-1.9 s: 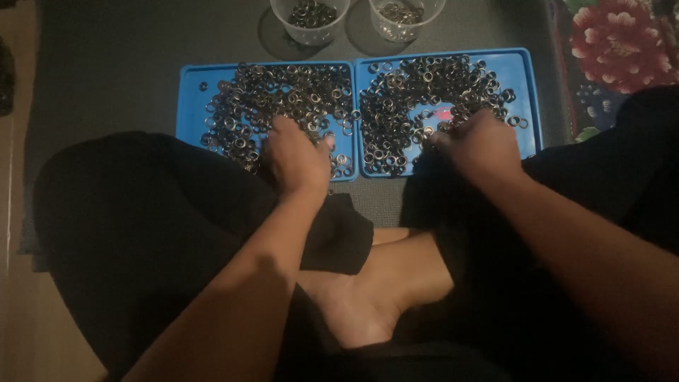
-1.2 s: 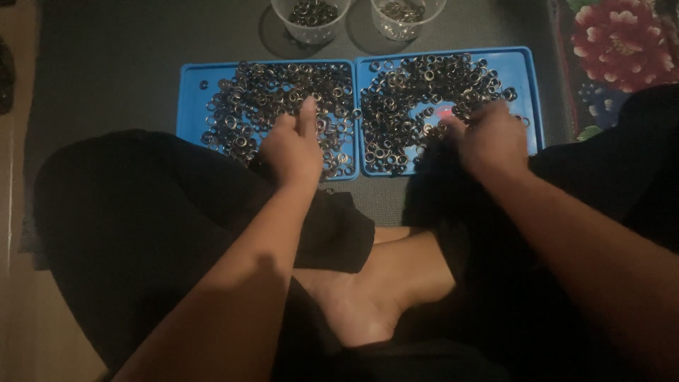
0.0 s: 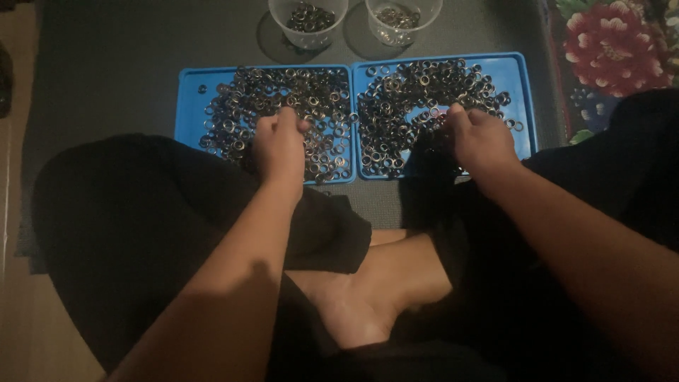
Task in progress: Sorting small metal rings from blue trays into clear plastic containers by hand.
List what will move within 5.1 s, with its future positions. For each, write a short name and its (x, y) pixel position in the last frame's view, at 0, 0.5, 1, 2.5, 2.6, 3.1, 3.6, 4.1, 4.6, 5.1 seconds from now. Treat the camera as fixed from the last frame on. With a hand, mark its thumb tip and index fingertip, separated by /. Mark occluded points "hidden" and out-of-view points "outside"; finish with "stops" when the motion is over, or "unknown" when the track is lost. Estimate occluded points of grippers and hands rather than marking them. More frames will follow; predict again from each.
left hand: (291, 117)/(298, 124) (282, 124)/(289, 125) (307, 132)/(298, 132) (322, 116)/(307, 119) (325, 131)/(313, 129) (291, 111)/(286, 117) (369, 164)/(369, 138) (340, 116)/(334, 124) (306, 123)/(318, 127) (323, 129)/(313, 134)
right hand: (451, 108)/(450, 128) (456, 119)/(459, 124) (433, 122)/(447, 133) (414, 136)/(429, 145) (403, 158)/(413, 152) (414, 155)/(424, 148) (466, 96)/(448, 109) (412, 165)/(413, 158) (412, 158)/(417, 155) (421, 134)/(424, 139)

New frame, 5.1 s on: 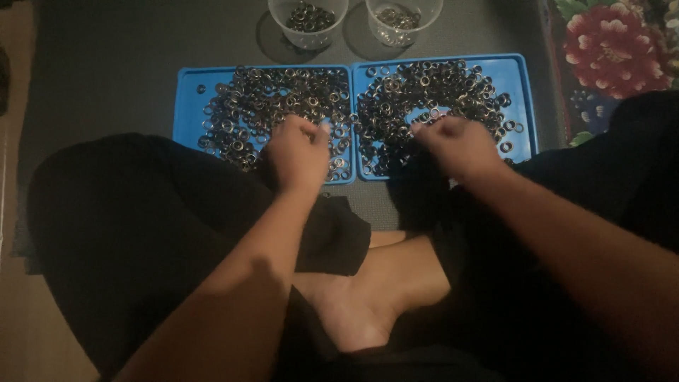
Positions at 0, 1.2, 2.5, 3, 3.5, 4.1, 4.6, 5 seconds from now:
small bunch of dark metal rings: hidden hidden hidden (446, 138) hidden hidden hidden (307, 20)
small bunch of dark metal rings: hidden hidden hidden (303, 137) (297, 78) (287, 1) hidden hidden
left hand: (322, 129)/(312, 134) (310, 128)/(310, 131) (323, 144)/(312, 141) (312, 138)/(310, 136) (336, 131)/(333, 118) (293, 11)/outside (292, 119)/(291, 117) (305, 139)/(299, 137)
right hand: (420, 134)/(423, 140) (408, 136)/(413, 139) (429, 160)/(424, 155) (434, 143)/(431, 135) (431, 142)/(424, 135) (406, 139)/(403, 130) (333, 100)/(338, 97) (301, 32)/(302, 26)

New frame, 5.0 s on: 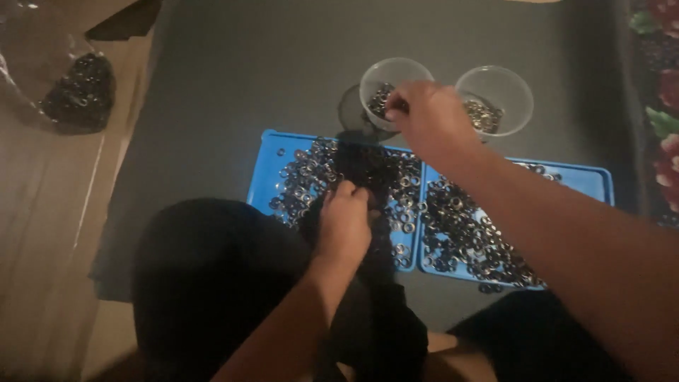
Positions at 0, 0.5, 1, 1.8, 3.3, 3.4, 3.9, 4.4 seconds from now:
small bunch of dark metal rings: (399, 105) (382, 102) hidden hidden hidden hidden hidden hidden
left hand: (370, 213)/(363, 209) (364, 215)/(364, 207) (385, 211)/(382, 197) (381, 215)/(384, 212) (389, 268)/(390, 262) (387, 255)/(391, 247) (395, 215)/(392, 218) (383, 218)/(382, 223)
right hand: (391, 115)/(392, 110) (386, 111)/(376, 94) (468, 222)/(468, 210) (496, 248)/(488, 238) (485, 264)/(490, 249) (486, 264)/(489, 247) (505, 257)/(502, 243) (509, 252)/(499, 237)

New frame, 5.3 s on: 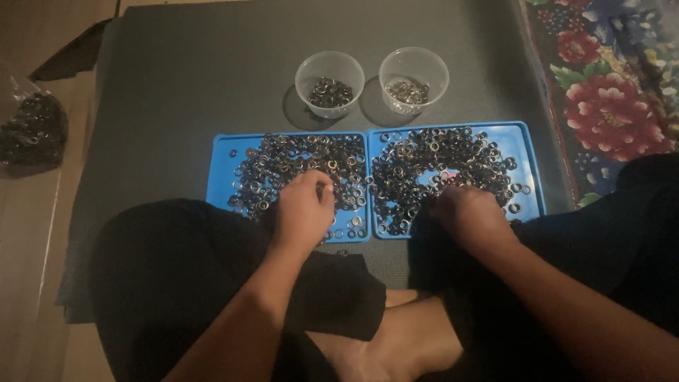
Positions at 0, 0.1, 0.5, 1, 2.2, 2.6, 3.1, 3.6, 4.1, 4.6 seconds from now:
left hand: (327, 190)/(329, 188) (323, 190)/(325, 188) (331, 196)/(326, 188) (328, 187)/(321, 190) (330, 178)/(324, 182) (320, 174)/(321, 179) (323, 183)/(327, 184) (337, 195)/(328, 190) (338, 192)/(327, 194) (339, 212)/(327, 203)
right hand: (438, 215)/(440, 207) (437, 216)/(441, 205) (437, 215)/(439, 204) (457, 208)/(462, 200) (444, 208)/(452, 191) (444, 202)/(453, 199) (451, 183)/(453, 187) (437, 212)/(439, 206) (440, 199)/(442, 197) (460, 196)/(464, 202)

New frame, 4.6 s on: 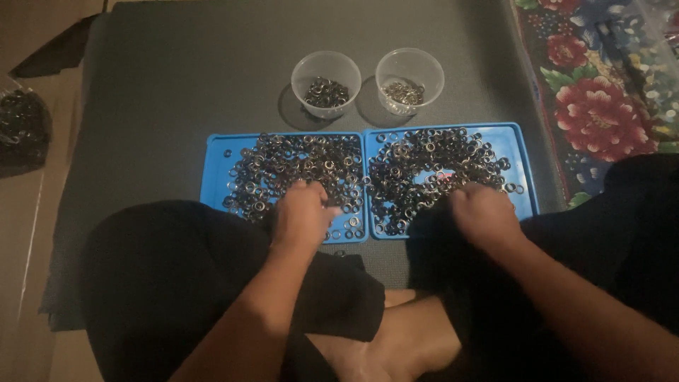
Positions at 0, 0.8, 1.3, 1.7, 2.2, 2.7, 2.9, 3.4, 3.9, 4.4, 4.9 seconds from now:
left hand: (336, 213)/(323, 204) (337, 205)/(315, 200) (324, 181)/(309, 188) (326, 176)/(317, 190) (338, 192)/(318, 191) (312, 183)/(311, 191) (325, 200)/(300, 192) (315, 171)/(304, 187) (312, 178)/(313, 191) (304, 175)/(312, 191) (338, 190)/(321, 198)
right hand: (455, 197)/(458, 203) (446, 186)/(437, 190) (421, 211)/(442, 212) (413, 229)/(429, 220) (420, 229)/(422, 216) (423, 222)/(429, 210) (418, 217)/(432, 212) (448, 194)/(454, 193) (429, 217)/(434, 212) (448, 183)/(460, 194) (427, 213)/(429, 204)

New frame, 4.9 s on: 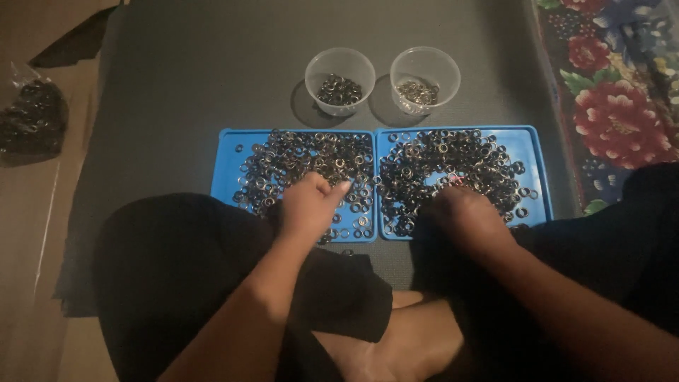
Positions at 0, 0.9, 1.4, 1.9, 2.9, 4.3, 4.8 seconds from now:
left hand: (347, 189)/(329, 197) (340, 200)/(329, 206) (314, 181)/(309, 187) (329, 196)/(300, 198) (306, 178)/(312, 181) (317, 183)/(313, 183) (323, 181)/(313, 188)
right hand: (436, 215)/(438, 205) (441, 206)/(445, 201) (431, 223)/(435, 211) (454, 195)/(486, 201) (457, 189)/(458, 192) (449, 210)/(453, 206) (466, 215)/(470, 212)

